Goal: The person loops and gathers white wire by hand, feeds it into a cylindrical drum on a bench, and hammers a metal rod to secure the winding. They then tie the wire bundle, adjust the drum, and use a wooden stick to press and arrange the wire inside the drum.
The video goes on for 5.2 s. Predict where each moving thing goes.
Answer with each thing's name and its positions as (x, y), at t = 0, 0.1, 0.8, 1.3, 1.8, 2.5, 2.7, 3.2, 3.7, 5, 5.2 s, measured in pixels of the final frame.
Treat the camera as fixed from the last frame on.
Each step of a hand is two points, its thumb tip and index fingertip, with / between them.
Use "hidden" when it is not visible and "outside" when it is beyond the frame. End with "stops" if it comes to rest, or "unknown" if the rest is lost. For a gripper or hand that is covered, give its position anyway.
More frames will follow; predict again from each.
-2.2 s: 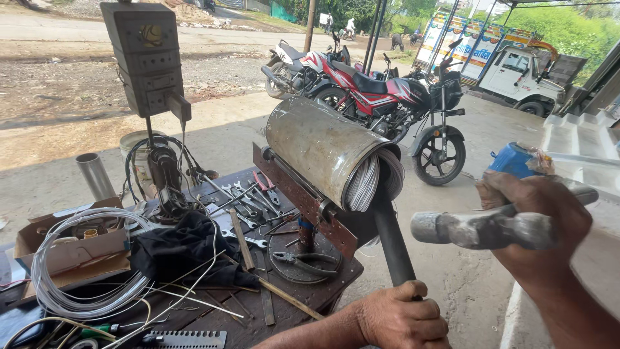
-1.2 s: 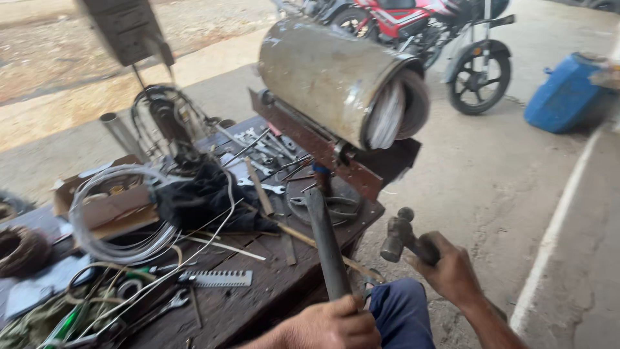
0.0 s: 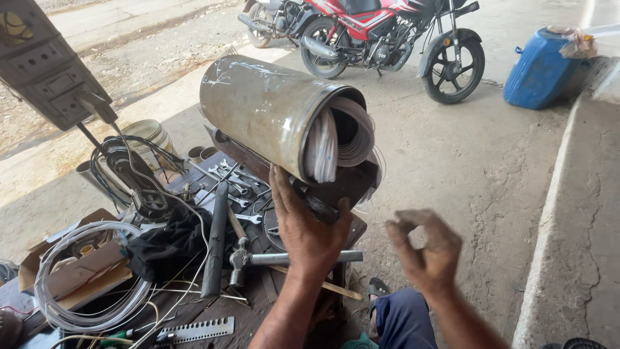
cylindrical metal drum (motor stator): (281, 116) (281, 114) (259, 115) (249, 116) (244, 114) (237, 116) (237, 120) (219, 127) (225, 115) (243, 112) (242, 108)
rusty swivel cradle with rollers: (286, 182) (297, 195) (268, 215) (261, 216) (280, 217) (274, 217) (271, 221) (242, 227) (246, 214) (279, 161) (285, 163)
large bundle of white wire coils: (373, 174) (374, 182) (333, 197) (312, 228) (310, 207) (303, 207) (305, 212) (289, 226) (295, 218) (281, 210) (280, 206)
left hand: (344, 203)/(274, 168) (330, 208)/(265, 170) (230, 162)/(203, 115) (237, 182)/(192, 136) (283, 203)/(262, 183) (268, 200)/(257, 185) (271, 201)/(255, 185) (248, 223)/(179, 190) (222, 175)/(193, 135) (183, 176)/(171, 173) (169, 211)/(163, 212)
right hand: (389, 224)/(394, 220) (397, 214)/(408, 195) (261, 195)/(285, 123) (269, 190)/(249, 158) (296, 192)/(255, 166) (272, 193)/(240, 162) (280, 190)/(246, 166) (258, 211)/(238, 142) (262, 177)/(268, 110) (383, 174)/(381, 157) (363, 226)/(364, 194)

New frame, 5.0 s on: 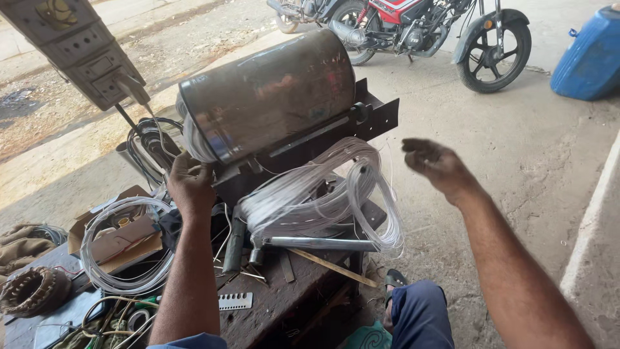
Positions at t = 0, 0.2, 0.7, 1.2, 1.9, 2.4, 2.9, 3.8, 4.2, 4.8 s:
cylindrical metal drum (motor stator): (266, 95) (266, 91) (266, 91) (266, 91) (266, 91) (286, 84) (293, 80) (300, 90) stops
rusty swivel cradle with rollers: (300, 145) (306, 147) (306, 147) (306, 147) (306, 147) (346, 165) (319, 176) (325, 176) stops
single elongated white wire coil: (376, 204) (376, 204) (377, 189) (397, 230) (537, 252) (513, 257) (391, 260) (318, 292) (329, 283) (315, 271)
large bundle of white wire coils: (300, 194) (299, 189) (299, 189) (299, 189) (299, 189) (276, 174) (262, 172) (260, 165) stops
left hand: (209, 157)/(198, 154) (195, 190)/(190, 190) (288, 239)/(280, 239) (315, 211)/(315, 208) (353, 196)/(346, 192) (259, 195)/(248, 188) (231, 182)/(221, 174) (277, 259)/(294, 251) (278, 244)/(301, 241) (259, 220)/(282, 223)
right hand: (405, 162)/(405, 145) (382, 215)/(385, 183) (398, 183)/(402, 187) (421, 199)/(416, 193) (569, 199)/(488, 221) (460, 242)/(415, 258) (354, 252)/(345, 259) (323, 260)/(323, 244) (328, 252)/(326, 253) (333, 259)/(335, 231)

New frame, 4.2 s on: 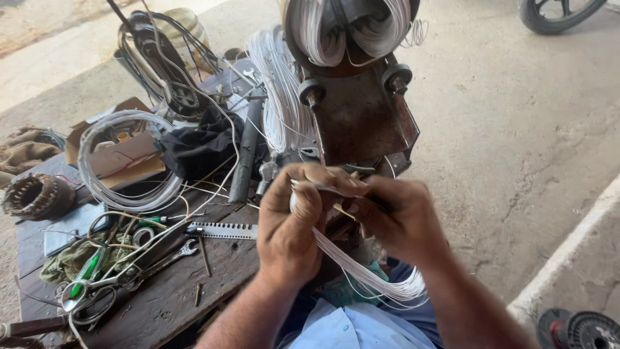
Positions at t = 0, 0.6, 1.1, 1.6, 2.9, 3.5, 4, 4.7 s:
single elongated white wire coil: (358, 242) (349, 227) (312, 206) (332, 205) (334, 215) (349, 239) (394, 203) (441, 165)
left hand: (299, 187)/(326, 185) (276, 153)/(305, 160) (180, 166)/(218, 165) (188, 167)/(224, 163) (208, 111)/(244, 112) (270, 109)/(314, 106) (382, 271)/(397, 237) (332, 263)/(344, 244)
right hand: (352, 200)/(349, 200) (359, 209)/(368, 178) (341, 300)/(357, 300) (343, 252)/(349, 238) (477, 188)/(483, 186) (361, 203)/(383, 186) unknown

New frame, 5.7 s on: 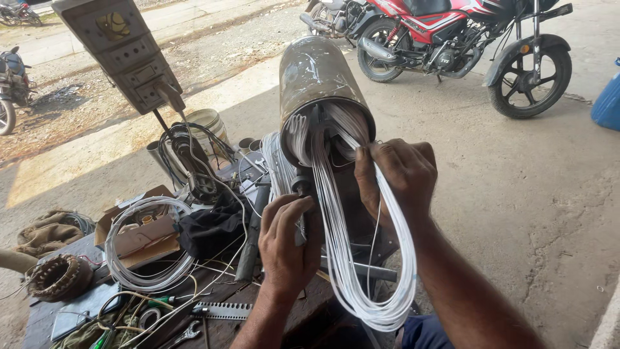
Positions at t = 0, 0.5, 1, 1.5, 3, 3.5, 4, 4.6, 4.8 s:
single elongated white wire coil: (363, 233) (369, 243) (357, 241) (352, 230) (346, 268) (333, 261) (346, 249) (338, 260) (343, 252)
left hand: (314, 215)/(309, 200) (317, 204)/(312, 166) (319, 211)/(324, 184) (313, 202)/(320, 164) (291, 204)/(315, 216) (290, 191)/(314, 204) (305, 234)/(282, 183) (295, 211)/(290, 189) (296, 198)/(294, 177)
right hand: (358, 149)/(367, 154) (369, 165)/(372, 176) (357, 177)/(367, 168) (362, 163)/(360, 152) (335, 222)/(346, 206) (335, 210)/(349, 203) (358, 187)/(372, 188) (335, 199)/(351, 188) (336, 187)/(350, 173)

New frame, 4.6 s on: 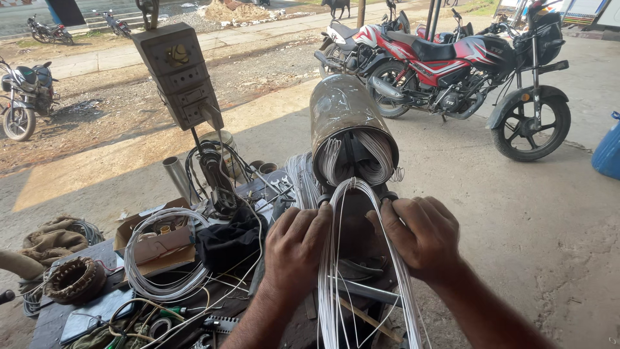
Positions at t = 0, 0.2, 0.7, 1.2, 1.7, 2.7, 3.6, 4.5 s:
rusty swivel cradle with rollers: (358, 228) (358, 228) (358, 228) (358, 228) (358, 228) (358, 228) (352, 212) (346, 213)
single elongated white wire coil: (366, 271) (370, 265) (395, 266) (382, 301) (383, 296) (373, 248) (363, 229) (336, 224)
left hand: (327, 224)/(325, 203) (327, 213)/(328, 194) (327, 205)/(329, 177) (305, 225)/(343, 206) (315, 185)/(345, 182) (355, 226)/(340, 194) (318, 223)/(343, 200) (326, 196)/(313, 185)
right hand: (365, 216)/(381, 206) (367, 204)/(380, 193) (388, 214)/(395, 209) (357, 271)/(368, 260) (366, 252)/(382, 245) (374, 178)/(379, 172) (366, 186)/(373, 167) (361, 174)/(371, 169)

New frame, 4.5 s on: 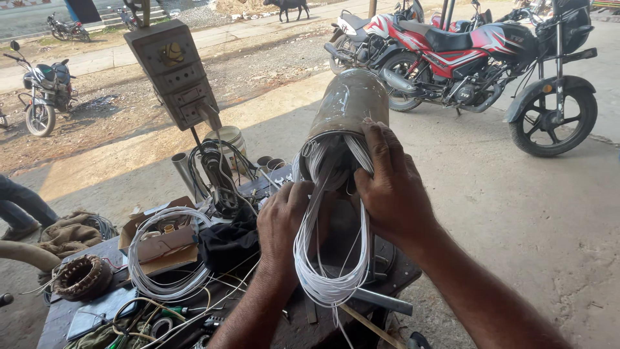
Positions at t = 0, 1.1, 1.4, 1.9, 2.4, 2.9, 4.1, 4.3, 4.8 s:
rusty swivel cradle with rollers: (341, 223) (341, 214) (338, 217) (346, 214) stops
single elongated white wire coil: (332, 233) (342, 238) (349, 242) (360, 237) (355, 241) (352, 234) (363, 221) (359, 225) (354, 232)
left hand: (322, 202)/(309, 190) (318, 198)/(319, 178) (319, 195)/(320, 177) (323, 210)/(317, 196) (324, 203)/(318, 200) (321, 207)/(317, 195) (328, 198)/(317, 208) (327, 197)/(317, 205) (319, 206)/(317, 200)
right hand: (359, 180)/(370, 175) (357, 179)/(370, 170) (355, 184)/(373, 155) (367, 190)/(365, 174) (368, 193)/(369, 162) (360, 183)/(384, 140) (373, 180)/(400, 136) (366, 185)/(383, 144) (367, 184)/(374, 169)

